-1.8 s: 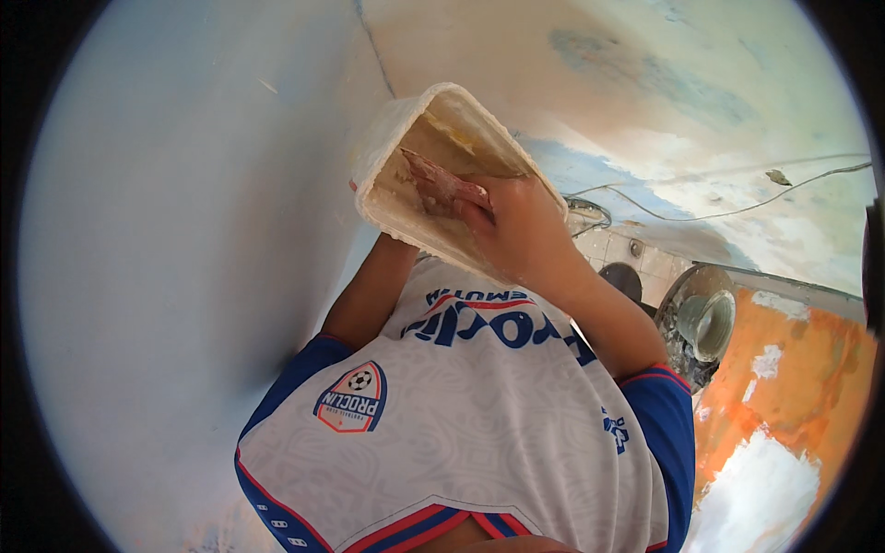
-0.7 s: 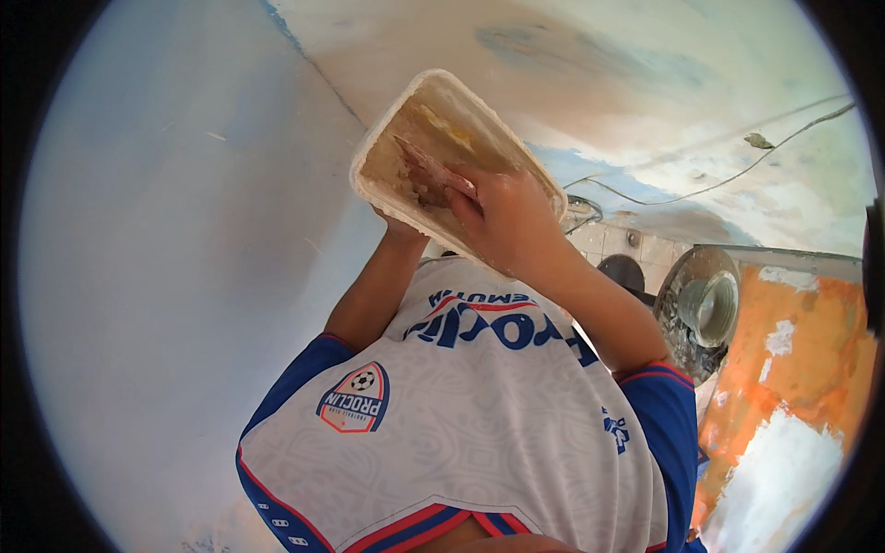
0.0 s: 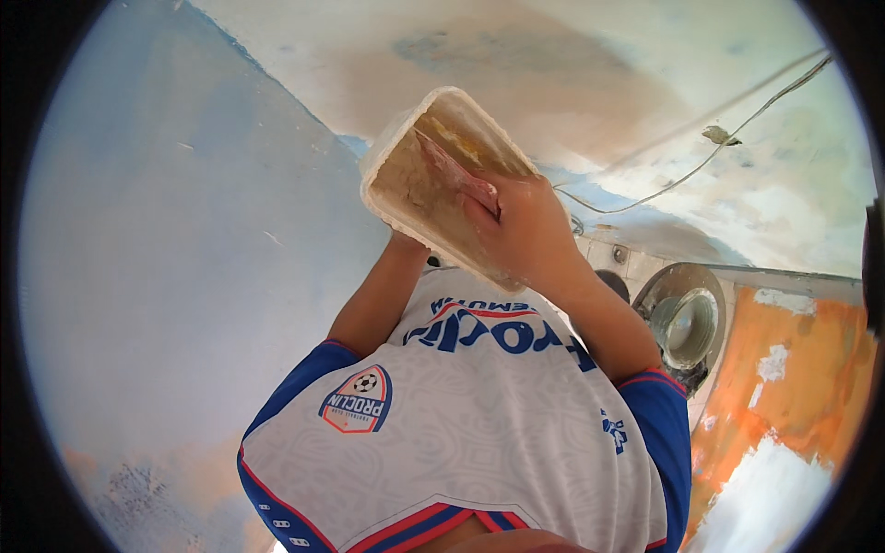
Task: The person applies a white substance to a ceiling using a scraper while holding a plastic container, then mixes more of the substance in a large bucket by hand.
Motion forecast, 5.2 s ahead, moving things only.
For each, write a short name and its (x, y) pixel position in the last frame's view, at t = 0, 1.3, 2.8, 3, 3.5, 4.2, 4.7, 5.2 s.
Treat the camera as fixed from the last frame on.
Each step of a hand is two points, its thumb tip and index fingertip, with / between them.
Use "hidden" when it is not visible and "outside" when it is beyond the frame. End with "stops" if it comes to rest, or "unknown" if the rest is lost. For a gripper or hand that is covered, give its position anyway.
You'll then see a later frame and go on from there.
white rectangular plastic container: hidden (467, 199) (387, 162) (389, 169) (374, 174) (377, 175) (379, 169) hidden
red putty scraper: (454, 173) (481, 184) (369, 155) (370, 148) (362, 150) (360, 157) (353, 162) (363, 155)
right hand: (467, 201)/(459, 178) (506, 209)/(502, 198) (383, 175)/(384, 159) (384, 183)/(380, 166) (375, 178)/(376, 165) (374, 184)/(377, 167) (368, 192)/(366, 175) (372, 185)/(376, 168)

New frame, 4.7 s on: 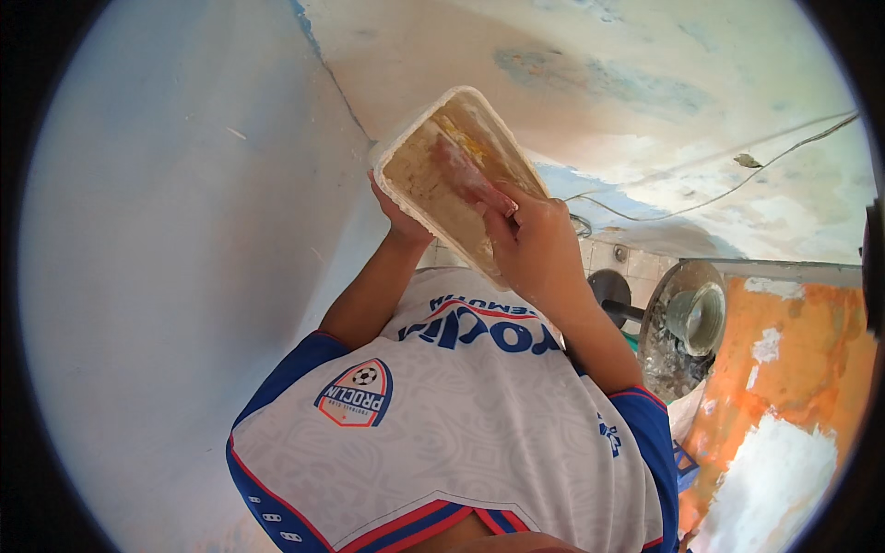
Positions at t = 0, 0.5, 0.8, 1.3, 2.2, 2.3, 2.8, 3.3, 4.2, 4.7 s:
red putty scraper: (467, 174) (474, 167) (444, 175) (443, 181) (461, 182) (447, 187) (458, 175) (473, 163) (462, 174) (487, 179)
right hand: (490, 209)/(481, 190) (488, 201)/(486, 182) (460, 209)/(460, 195) (462, 212)/(452, 204) (479, 218)/(478, 207) (466, 222)/(468, 210) (472, 204)/(474, 186) (481, 186)/(482, 169) (476, 203)/(481, 191) (510, 212)/(511, 205)

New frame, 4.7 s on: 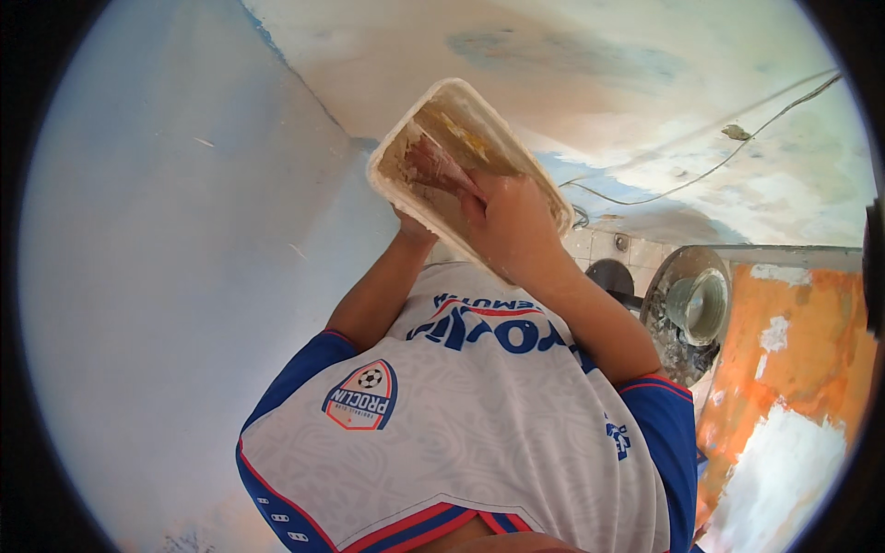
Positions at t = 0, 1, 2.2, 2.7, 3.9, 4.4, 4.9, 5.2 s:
white rectangular plastic container: hidden (534, 198) (463, 259) hidden (421, 262) (417, 285) (409, 284) (405, 288)
red putty scraper: (440, 165) (562, 181) (457, 287) (426, 292) (417, 275) (402, 310) (410, 296) (400, 302)
right hand: (466, 196)/(468, 190) (582, 211)/(584, 213) (488, 303)/(470, 287) (455, 319)/(445, 303) (440, 304)/(437, 290) (424, 336)/(423, 326) (434, 332)/(437, 322) (424, 338)/(422, 328)

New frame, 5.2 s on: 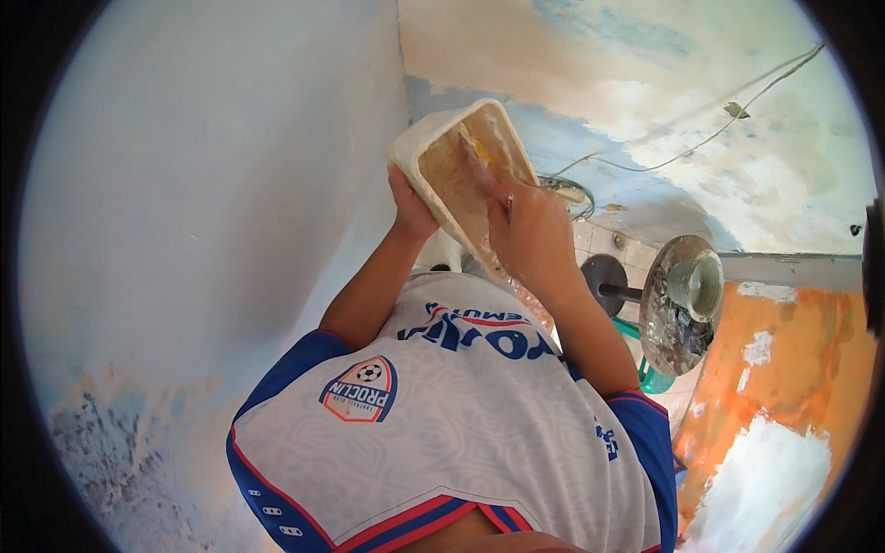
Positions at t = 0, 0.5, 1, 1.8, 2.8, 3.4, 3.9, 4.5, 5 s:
white rectangular plastic container: (467, 178) (470, 170) (473, 162) (465, 170) (475, 177) (474, 179) (472, 179) (486, 179) (493, 188)
red putty scraper: (480, 166) (476, 150) (471, 170) (467, 159) (459, 190) (461, 186) (453, 174) (496, 163) (492, 178)
right hand: (498, 203)/(493, 198) (489, 188)/(489, 182) (493, 194)/(490, 190) (486, 189)/(487, 170) (484, 204)/(478, 187) (491, 212)/(482, 196) (488, 193)/(473, 169) (506, 179)/(516, 152) (498, 197)/(513, 182)

